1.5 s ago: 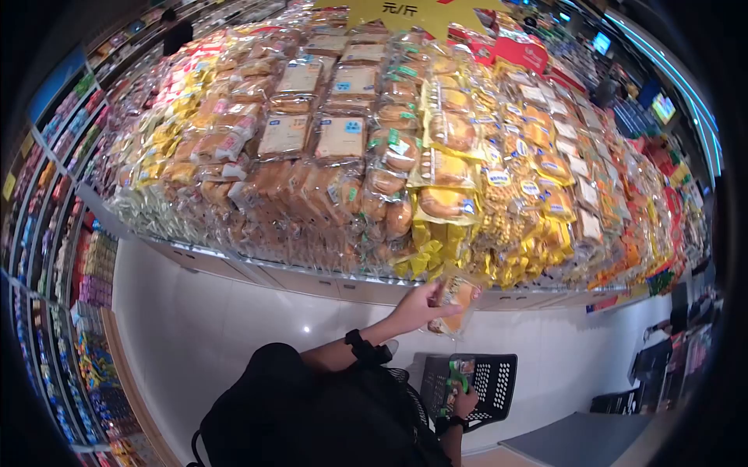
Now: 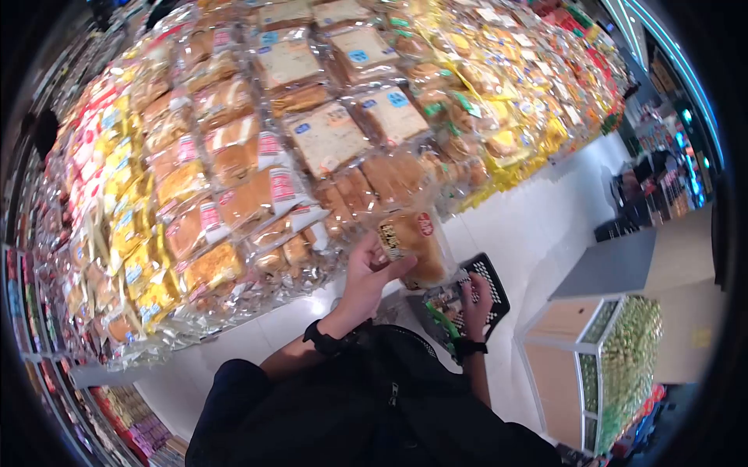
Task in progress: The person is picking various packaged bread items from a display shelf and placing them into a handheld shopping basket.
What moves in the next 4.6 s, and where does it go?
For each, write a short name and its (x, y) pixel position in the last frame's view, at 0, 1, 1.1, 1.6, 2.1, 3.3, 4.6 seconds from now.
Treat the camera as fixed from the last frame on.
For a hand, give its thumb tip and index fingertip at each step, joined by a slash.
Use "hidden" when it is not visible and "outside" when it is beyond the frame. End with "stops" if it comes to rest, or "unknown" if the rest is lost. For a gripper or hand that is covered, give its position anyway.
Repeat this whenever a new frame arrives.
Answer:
black shopping basket with green handle: (464, 306) (464, 306) (464, 306) (464, 306) (464, 306) (464, 306) (485, 324)
clear pack of brown and cream striped bread: (413, 248) (210, 126) (219, 124) (228, 131) (231, 134) (226, 133) hidden
left hand: (412, 259)/(402, 227) (169, 176)/(162, 168) (182, 173)/(179, 159) (183, 175)/(186, 133) (179, 177)/(189, 136) (371, 354)/(383, 333) (462, 356)/(467, 343)
right hand: (462, 290)/(471, 278) (233, 108)/(250, 117) (238, 120)/(262, 122) (246, 110)/(255, 120) (245, 101)/(255, 115) (441, 270)/(434, 270) (472, 356)/(468, 361)

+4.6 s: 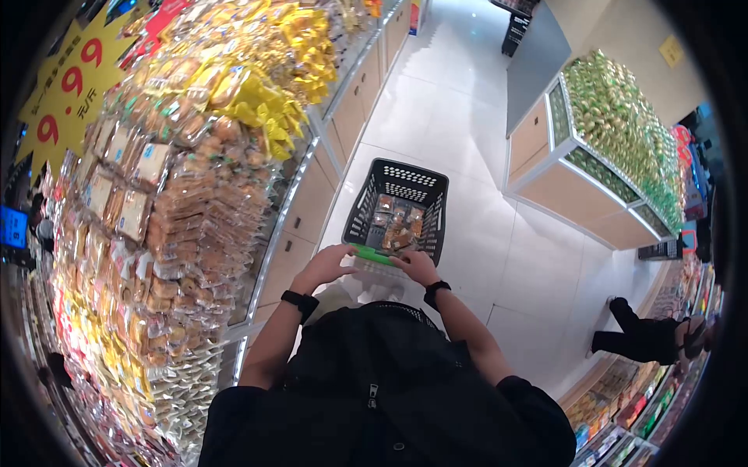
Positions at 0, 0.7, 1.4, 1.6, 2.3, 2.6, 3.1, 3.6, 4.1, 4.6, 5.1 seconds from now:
black shopping basket with green handle: (399, 212) (399, 178) (418, 127) (424, 118) (436, 87) (432, 70) (439, 57) (447, 49) (440, 44) (434, 50) (431, 73)
left hand: (358, 268)/(357, 251) (387, 224)/(388, 220) (397, 150)/(397, 151) (403, 136)/(405, 137) (419, 96)/(418, 98) (427, 74)/(424, 76) (435, 56)/(431, 57) (446, 44)/(446, 47) (454, 33)/(444, 39) (444, 36)/(438, 37) (438, 45)/(438, 47)
right hand: (393, 255)/(403, 261) (407, 208)/(412, 220) (421, 137)/(423, 149) (426, 124)/(427, 135) (442, 85)/(444, 94) (444, 69)/(447, 77) (450, 52)/(451, 59) (460, 41)/(459, 46) (464, 50)/(462, 54) (443, 64)/(442, 69) (428, 89)/(430, 89)

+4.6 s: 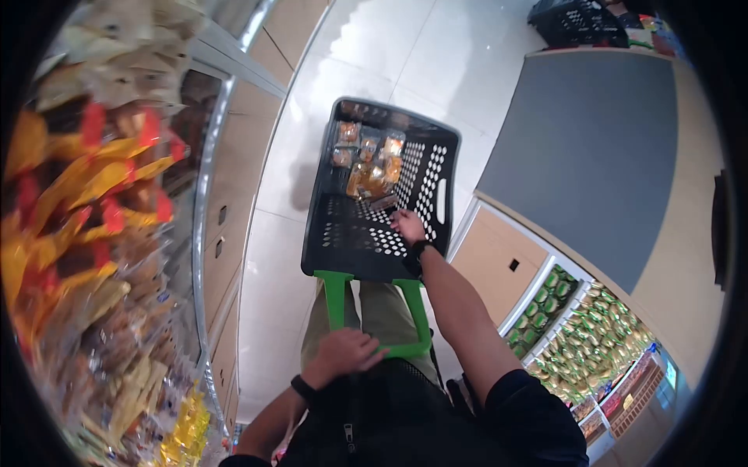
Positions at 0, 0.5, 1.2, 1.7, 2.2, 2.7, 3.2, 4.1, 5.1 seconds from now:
black shopping basket with green handle: (380, 196) (370, 184) (371, 185) (403, 194) (403, 194) (403, 194) (403, 194) (381, 271) (331, 368)
clear pack of golden yellow bread: (362, 179) (362, 179) (357, 183) (337, 212) (333, 247) (348, 252) (368, 259) (319, 347) (287, 380)
left hand: (383, 351)/(369, 347) (359, 366)/(362, 350) (355, 348)/(366, 336) (356, 296)/(347, 272) (404, 436)/(377, 410) (392, 465)/(369, 454) (371, 462)/(350, 434) outside/(290, 459) (270, 464)/(264, 452)
right hand: (393, 209)/(390, 214) (363, 177)/(369, 168) (370, 175)/(369, 167) (403, 196)/(396, 179) (474, 378)/(478, 410) (498, 361)/(440, 354) (406, 392)/(380, 386) (344, 398)/(359, 383) (308, 432)/(309, 425)

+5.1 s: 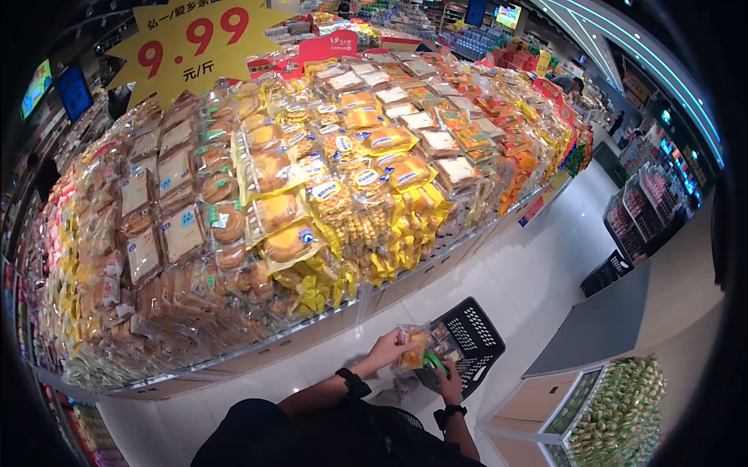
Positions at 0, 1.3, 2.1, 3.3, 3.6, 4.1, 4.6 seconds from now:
black shopping basket with green handle: (459, 348) (382, 396) (334, 415) (331, 421) (325, 418) stops
clear pack of golden yellow bread: (411, 348) (283, 431) (214, 434) outside (161, 456) (118, 406) (87, 375)
left hand: (415, 340)/(409, 334) (272, 415)/(276, 402) (212, 421)/(217, 414) (170, 463)/(179, 460) (140, 438)/(150, 437) (100, 388)/(109, 391) (72, 363)/(78, 360)
right hand: (437, 366)/(442, 360) (325, 438)/(315, 426) (239, 440)/(238, 435) outside (194, 465)/(193, 462) (132, 419)/(136, 424) (98, 385)/(102, 385)

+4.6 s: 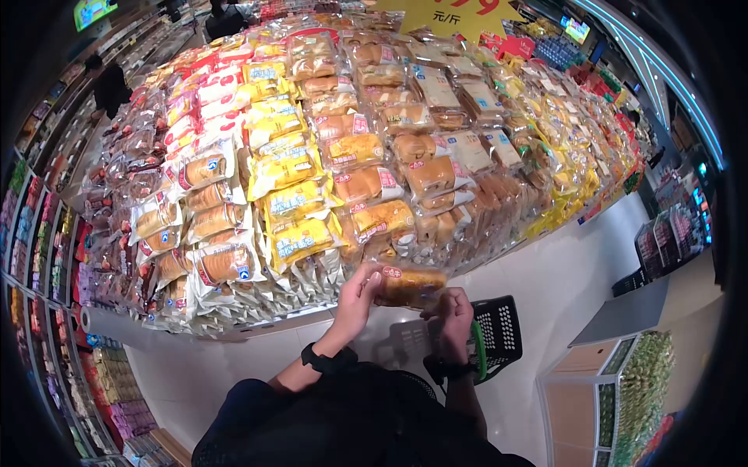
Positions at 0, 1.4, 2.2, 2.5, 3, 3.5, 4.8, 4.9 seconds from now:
black shopping basket with green handle: (485, 339) (485, 339) (485, 330) (498, 327) (517, 319) (529, 303) (552, 283) (546, 283)
clear pack of golden yellow bread: (409, 286) (374, 186) hidden hidden hidden hidden hidden hidden
left hand: (377, 272)/(386, 266) (395, 211)/(388, 187) (480, 343)/(482, 336) (494, 333)/(503, 328) (517, 326)/(525, 319) (533, 310)/(533, 309) (554, 299)/(551, 293) (553, 297)/(549, 291)
right hand: (445, 291)/(437, 292) (506, 302)/(507, 294) (478, 350)/(479, 350) (493, 346)/(493, 347) (512, 335)/(513, 338) (535, 326)/(534, 330) (536, 295)/(532, 299) (523, 301)/(521, 305)

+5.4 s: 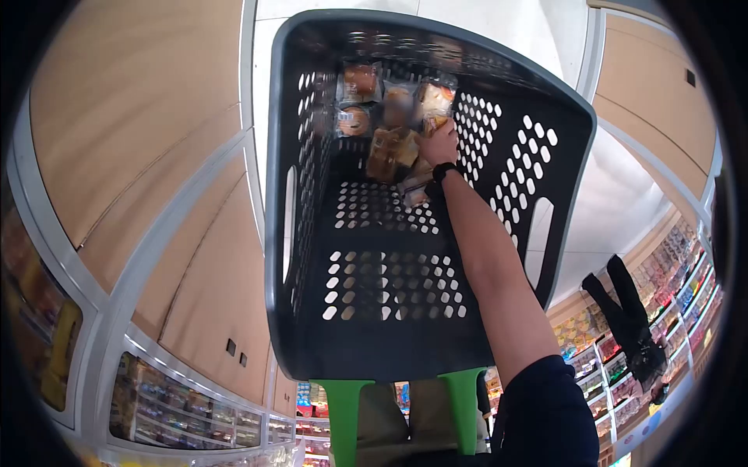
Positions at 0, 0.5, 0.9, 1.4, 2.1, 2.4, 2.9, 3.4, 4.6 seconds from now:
black shopping basket with green handle: (488, 348) (514, 386) (537, 420) hidden outside outside outside (438, 180) (438, 180)
clear pack of golden yellow bread: (411, 226) (413, 206) (414, 184) (345, 466) outside outside outside outside outside

